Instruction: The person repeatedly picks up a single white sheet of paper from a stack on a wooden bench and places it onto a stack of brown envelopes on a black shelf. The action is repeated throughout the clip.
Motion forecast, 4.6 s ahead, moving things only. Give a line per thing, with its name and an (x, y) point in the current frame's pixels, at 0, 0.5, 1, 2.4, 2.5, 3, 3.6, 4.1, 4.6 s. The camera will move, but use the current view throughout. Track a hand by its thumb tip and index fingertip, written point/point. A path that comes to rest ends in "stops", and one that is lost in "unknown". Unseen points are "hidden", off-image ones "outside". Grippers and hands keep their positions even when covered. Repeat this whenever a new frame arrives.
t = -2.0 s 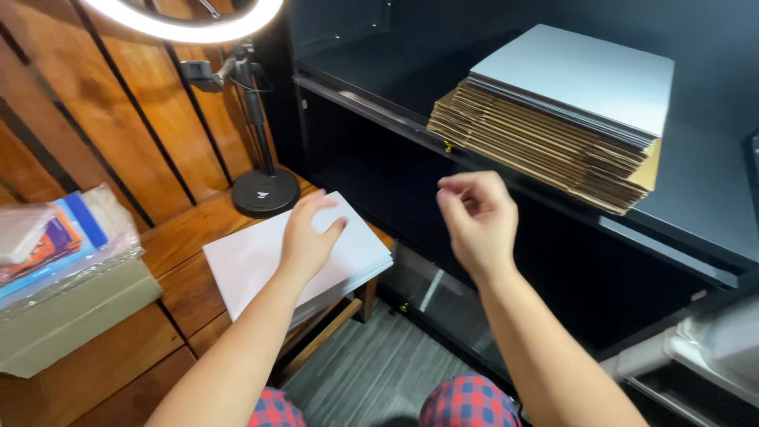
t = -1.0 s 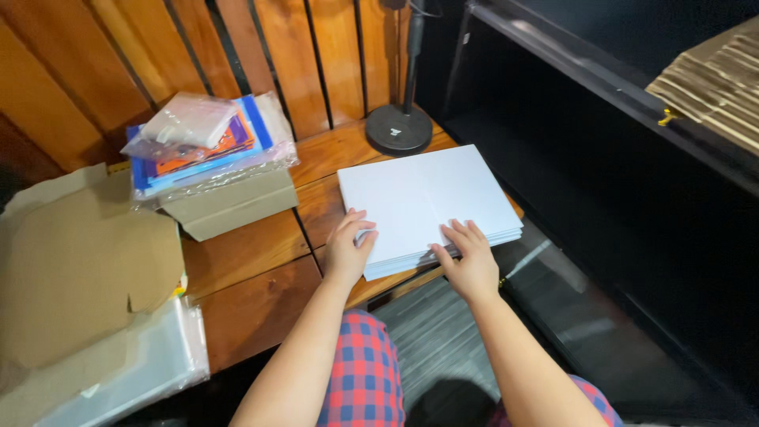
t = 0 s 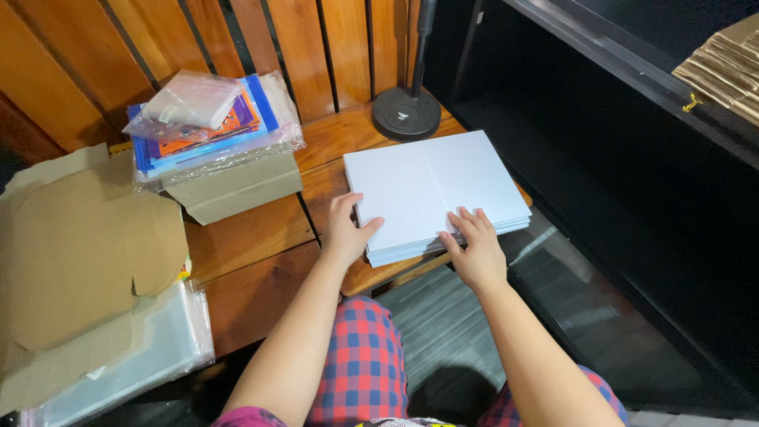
small white paper sheet: (396, 196) (395, 197) (389, 201) (412, 174) (424, 162) (565, 62) outside outside outside
left hand: (382, 222)/(360, 197) (374, 206)/(347, 186) (363, 206)/(350, 198) (368, 197)/(331, 182) (376, 191)/(341, 176) (457, 113)/(427, 88) outside outside outside
right hand: (439, 234)/(449, 217) (440, 232)/(447, 214) (447, 230)/(446, 212) (461, 218)/(476, 199) (479, 206)/(494, 186) (654, 135)/(682, 99) outside outside outside

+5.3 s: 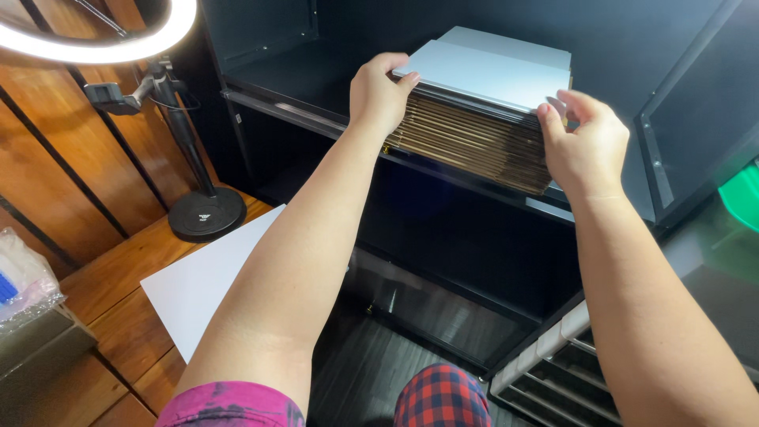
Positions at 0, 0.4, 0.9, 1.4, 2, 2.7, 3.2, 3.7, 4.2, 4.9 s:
small white paper sheet: (486, 74) (413, 71) stops
large white paper sheet: (221, 280) (221, 280) (221, 280) (221, 280) (221, 280) (221, 280) (217, 282) (218, 286) (212, 293) (202, 294)
left hand: (414, 74)/(406, 57) (335, 118)/(319, 105) (214, 286)/(207, 279) (205, 310)/(200, 305) (188, 292)/(186, 296) (174, 280)/(156, 270) (173, 282)/(161, 273) (178, 283)/(164, 281) (172, 303)/(154, 302) (173, 329)/(156, 331)
right hand: (544, 107)/(558, 94) (516, 149)/(523, 135) (351, 268)/(348, 261) (287, 313)/(280, 297) (281, 331)/(271, 300) (277, 326)/(279, 298) (261, 335)/(272, 326) (263, 322)/(269, 327) (276, 322)/(283, 325) (295, 299)/(303, 303)

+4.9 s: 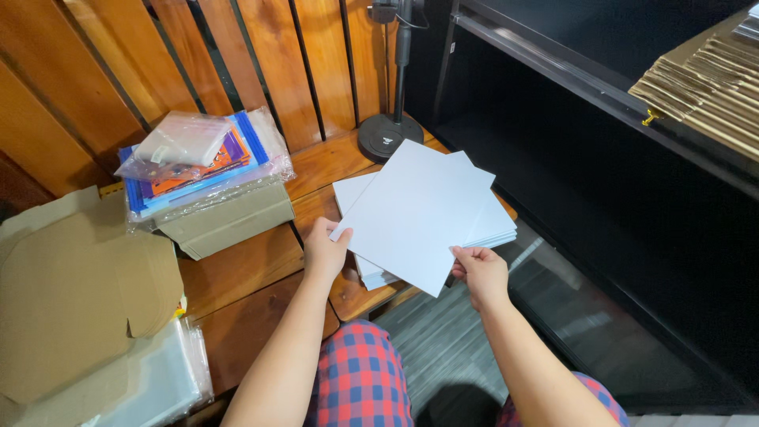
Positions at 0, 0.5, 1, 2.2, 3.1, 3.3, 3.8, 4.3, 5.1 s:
large white paper sheet: (415, 215) (417, 210) (418, 210) (420, 205) (575, 60) outside outside outside outside
left hand: (351, 232)/(337, 228) (362, 244)/(343, 228) (367, 253)/(362, 230) (370, 242)/(352, 221) (467, 141)/(441, 83) (520, 91)/(487, 34) outside outside outside
right hand: (455, 247)/(460, 254) (459, 257)/(470, 243) (468, 257)/(475, 240) (470, 259)/(478, 239) (684, 141)/(681, 100) outside outside outside outside

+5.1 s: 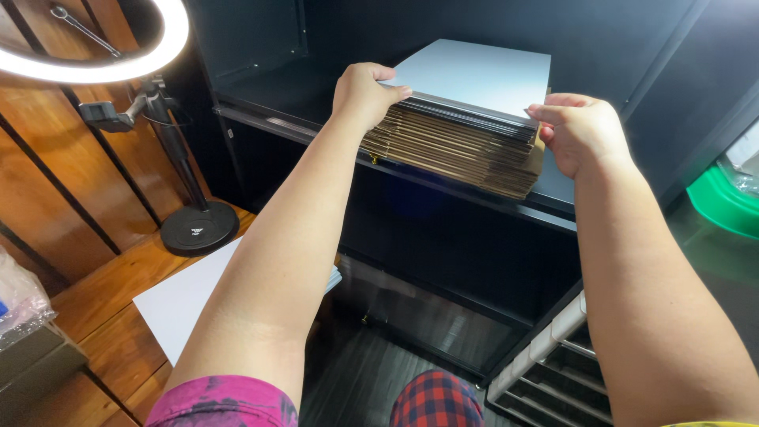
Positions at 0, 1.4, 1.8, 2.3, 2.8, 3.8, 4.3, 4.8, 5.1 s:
left hand: (411, 89)/(392, 72) (396, 87)/(393, 73) (389, 85)/(389, 72) (386, 85)/(390, 74) (300, 225)/(293, 210) (204, 353)/(200, 344) (202, 354)/(200, 347) (181, 326)/(180, 324) (174, 305)/(157, 294)
right hand: (529, 107)/(540, 101) (520, 125)/(537, 115) (524, 124)/(536, 116) (522, 125)/(533, 118) (428, 198)/(435, 193) (273, 336)/(273, 310) (281, 347)/(275, 312) stops

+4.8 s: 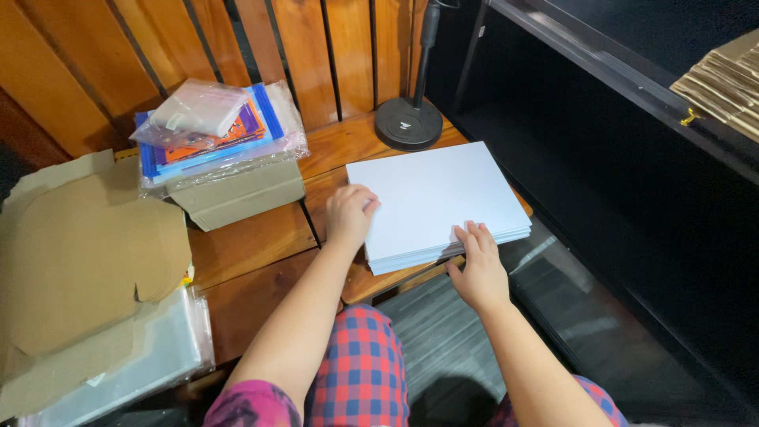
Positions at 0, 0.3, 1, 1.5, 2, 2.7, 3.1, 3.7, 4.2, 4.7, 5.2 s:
left hand: (376, 204)/(376, 202) (372, 183)/(363, 168) (378, 182)/(361, 158) (378, 186)/(360, 161) (367, 197)/(351, 191) (374, 230)/(366, 206) (377, 235)/(376, 215) (375, 228)/(374, 212) stops
right hand: (446, 267)/(457, 230) (447, 267)/(457, 231) (434, 260)/(442, 252) (437, 248)/(435, 250) (444, 256)/(458, 257) (478, 234)/(488, 235) (471, 243)/(475, 236) (469, 245)/(471, 234) stops

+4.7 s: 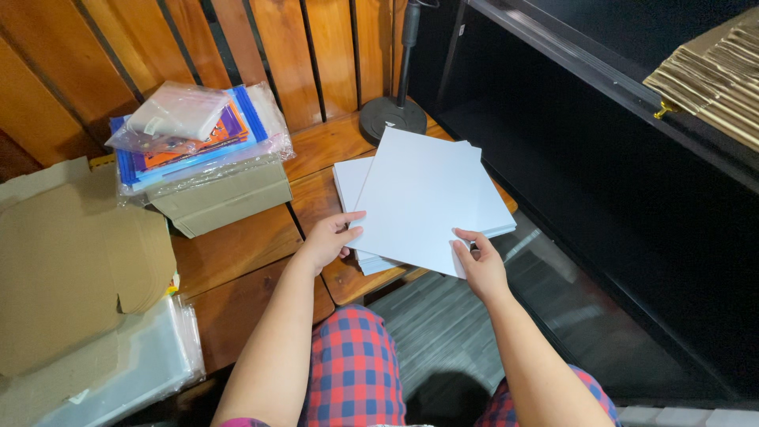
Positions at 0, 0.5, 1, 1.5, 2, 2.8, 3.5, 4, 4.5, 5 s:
large white paper sheet: (419, 199) (419, 199) (420, 194) (453, 160) (608, 45) outside outside outside outside outside
left hand: (361, 229)/(361, 213) (360, 231)/(359, 216) (358, 223)/(350, 210) (402, 229)/(368, 183) (492, 133)/(444, 70) outside outside outside outside outside
right hand: (458, 245)/(458, 234) (459, 247)/(459, 234) (458, 256)/(469, 243) (523, 218)/(529, 199) (741, 135)/(727, 102) outside outside outside outside outside

